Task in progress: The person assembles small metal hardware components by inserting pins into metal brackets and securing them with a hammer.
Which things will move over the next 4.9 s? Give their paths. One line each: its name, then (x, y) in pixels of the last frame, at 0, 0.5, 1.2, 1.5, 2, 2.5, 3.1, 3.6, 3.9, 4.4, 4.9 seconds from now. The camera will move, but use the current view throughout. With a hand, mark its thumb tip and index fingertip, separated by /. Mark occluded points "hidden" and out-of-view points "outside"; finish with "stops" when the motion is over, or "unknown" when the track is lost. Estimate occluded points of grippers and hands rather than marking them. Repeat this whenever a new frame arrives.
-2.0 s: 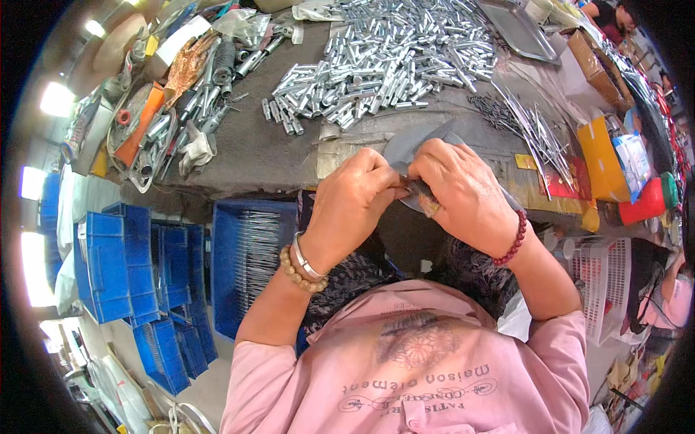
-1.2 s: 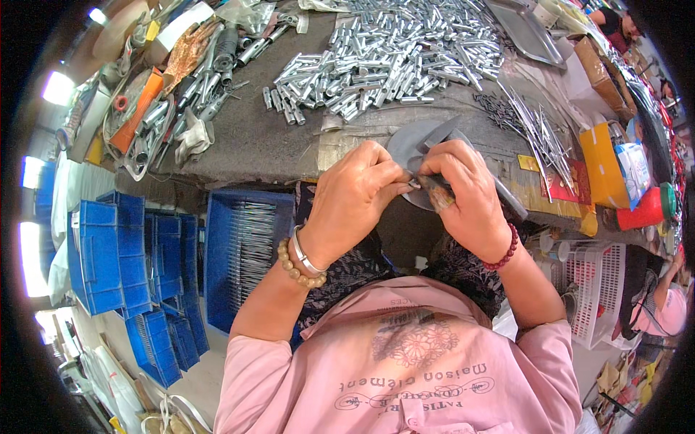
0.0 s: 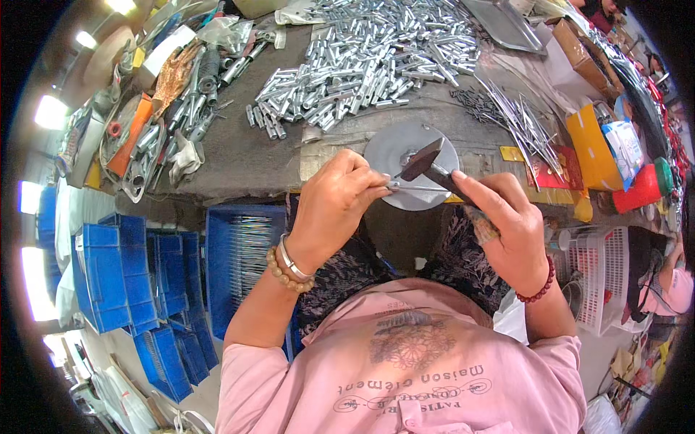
dark steel hammer: (442, 177) (440, 186) (452, 149) stops
silver metal socket with hinged rod: (400, 187) (393, 187) (401, 199) (396, 197) (373, 209) (295, 245) (256, 291) hidden hidden hidden hidden
silver cylindrical metal socket: hidden hidden hidden hidden hidden hidden hidden hidden (311, 143) (318, 125) (313, 135)
left hand: (379, 192)/(381, 178) (381, 193)/(377, 182) (379, 199)/(384, 176) (377, 204)/(359, 165) (370, 215)/(348, 181) (290, 245)/(275, 232) (251, 288)/(242, 288) (217, 219)/(218, 219) (319, 149)/(314, 134) (320, 130)/(315, 115) (301, 139)/(300, 124)
right hand: (485, 213)/(458, 173) (477, 222)/(452, 190) (443, 232)/(439, 212) (420, 250)/(412, 232) (397, 269)/(389, 249) (399, 259)/(379, 235) (414, 245)/(396, 231) (391, 268)/(379, 251) (424, 271)/(401, 251) (441, 265)/(428, 241) (531, 188)/(536, 155)

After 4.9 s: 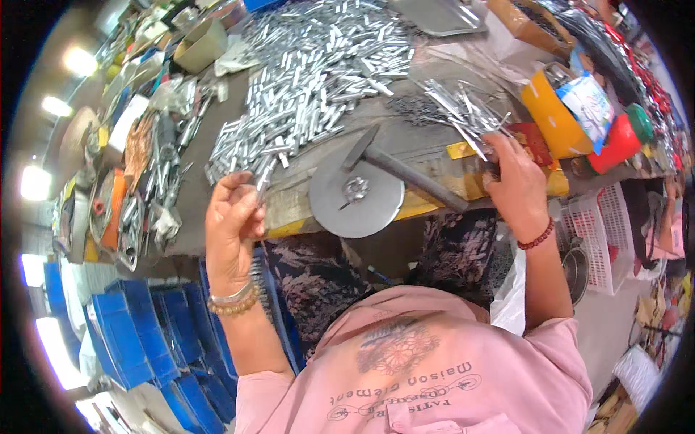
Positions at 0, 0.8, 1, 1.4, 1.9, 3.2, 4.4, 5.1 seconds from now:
dark steel hammer: (397, 169) (397, 169) (397, 169) (397, 169) (397, 169) (397, 169) (392, 171) (380, 198)
silver cylindrical metal socket: (261, 184) (341, 217) stops
left hand: (249, 193)/(248, 176) (331, 225)/(331, 210) (331, 226)/(331, 211) (331, 224)/(329, 208) (333, 227)/(331, 212) (333, 226)/(331, 215) (334, 223)/(333, 209) (332, 223)/(333, 209)
right hand: (492, 176)/(488, 141) (404, 218)/(396, 208) (401, 215)/(391, 207) (398, 215)/(386, 208) (391, 215)/(378, 208) (364, 211)/(329, 182) (427, 197)/(400, 160) (428, 228)/(392, 199)

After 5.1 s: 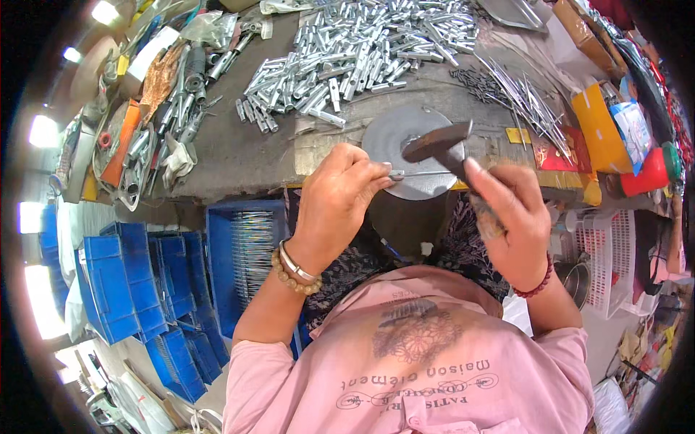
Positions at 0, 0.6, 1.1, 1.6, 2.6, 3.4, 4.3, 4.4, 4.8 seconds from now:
dark steel hammer: (454, 162) (450, 136) (466, 138) stops
silver cylindrical metal socket: (394, 174) (395, 173) (364, 177) (387, 172) (389, 174) (410, 183) (399, 182) stops
thin steel rod: (427, 174) (430, 170) (402, 133) (429, 151) hidden (443, 180) (440, 182) stops
left hand: (378, 182)/(384, 167) (376, 183)/(397, 164) (349, 174)/(369, 160) (383, 179)/(393, 159) (384, 186)/(380, 177) (402, 192)/(399, 181) (388, 189)/(386, 178) (386, 189)/(383, 178) (381, 188)/(380, 176)
right hand: (483, 206)/(463, 166) (490, 177)/(469, 142) (470, 201)/(458, 170) (466, 210)/(457, 181) (413, 184)/(414, 171) (296, 14)/(285, 20) (518, 123)/(510, 107) (508, 131)/(501, 112) (489, 113)/(483, 103)

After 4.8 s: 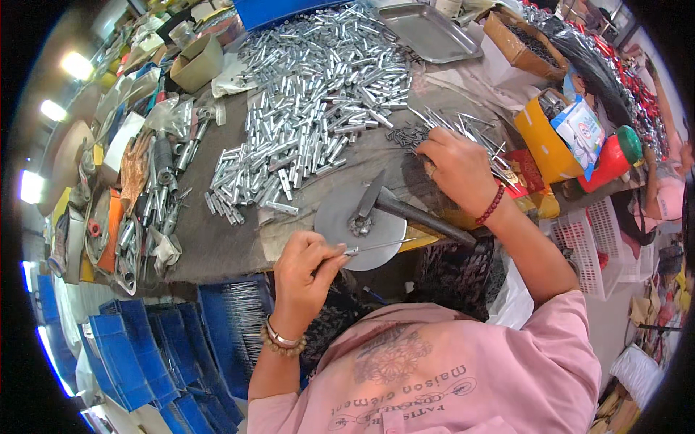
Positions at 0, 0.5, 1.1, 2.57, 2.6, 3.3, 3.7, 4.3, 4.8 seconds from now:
dark steel hammer: (414, 215) (414, 215) (414, 215) (379, 206) (382, 213) (393, 207) stops
silver cylindrical metal socket: (351, 251) (355, 246) (346, 244) (355, 247) (355, 246) (352, 249) (317, 253) (252, 360) hidden
thin steel rod: (387, 244) hidden hidden (387, 246) (381, 247) (372, 277) (348, 298) (273, 363) hidden
left hand: (340, 258)/(337, 249) (344, 254)/(340, 247) (341, 251)/(338, 245) (345, 256)/(341, 245) (345, 256)/(341, 244) (345, 268)/(320, 235) (327, 273)/(294, 248) (257, 356)/(247, 359) (251, 350)/(242, 357)
right hand: (431, 162)/(422, 154) (385, 236)/(366, 230) (368, 249)/(362, 242) (418, 233)/(389, 216) (414, 238)/(390, 224) (386, 303)/(371, 284) (379, 298)/(355, 276) (381, 292)/(359, 279) (386, 294)/(365, 283)

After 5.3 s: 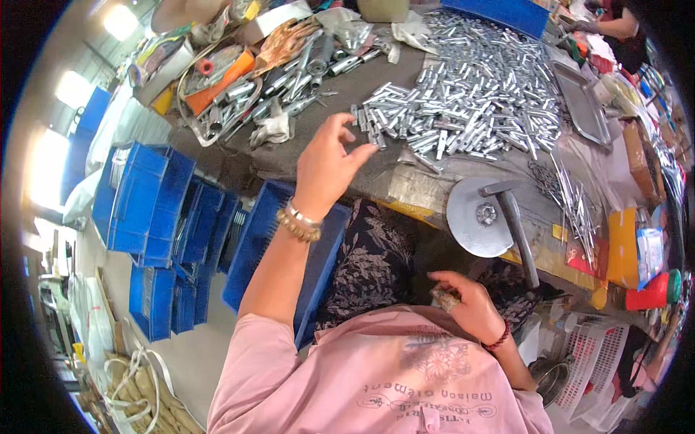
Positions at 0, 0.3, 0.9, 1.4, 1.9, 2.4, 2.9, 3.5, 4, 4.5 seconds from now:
silver cylindrical metal socket: (375, 139) (372, 138) (430, 164) (459, 209) (463, 217) (461, 223) (462, 224) stops
left hand: (364, 149)/(351, 127) (373, 152)/(367, 131) (420, 165)/(423, 154) (446, 209)/(448, 202) (453, 223)/(454, 215) (449, 224)/(451, 216) (448, 225)/(452, 216) (448, 228)/(453, 219) (452, 229)/(455, 221) (454, 231)/(456, 223)
right hand: (443, 298)/(434, 274) (453, 299)/(445, 276) (441, 301)/(435, 277) (556, 239)/(566, 224) (539, 251)/(540, 229) (499, 252)/(494, 240) (498, 250)/(496, 238) (507, 242)/(503, 225) (547, 196)/(542, 186) (539, 206)/(537, 197)

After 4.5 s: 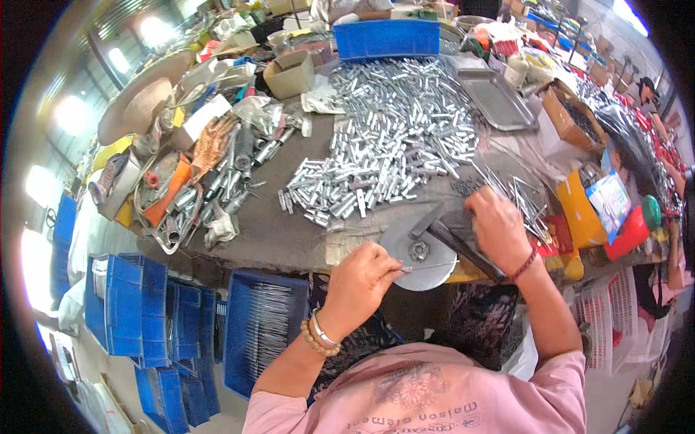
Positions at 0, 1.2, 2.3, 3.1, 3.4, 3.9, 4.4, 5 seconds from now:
dark steel hammer: (458, 244) (458, 244) (456, 243) (444, 238) (452, 246) stops
silver cylindrical metal socket: (405, 269) hidden (407, 265) (405, 268) (404, 275) (401, 270) (346, 283) (244, 362)
thin steel rod: (431, 267) hidden (433, 263) (429, 268) (425, 285) (414, 300) (363, 324) (262, 374)
right hand: (474, 218)/(469, 210) (433, 265)/(420, 254) (471, 266)/(456, 230) (461, 275)/(446, 256) (446, 301)/(445, 288) (419, 324)/(410, 308) (399, 326)/(392, 303) (427, 259)/(431, 227)

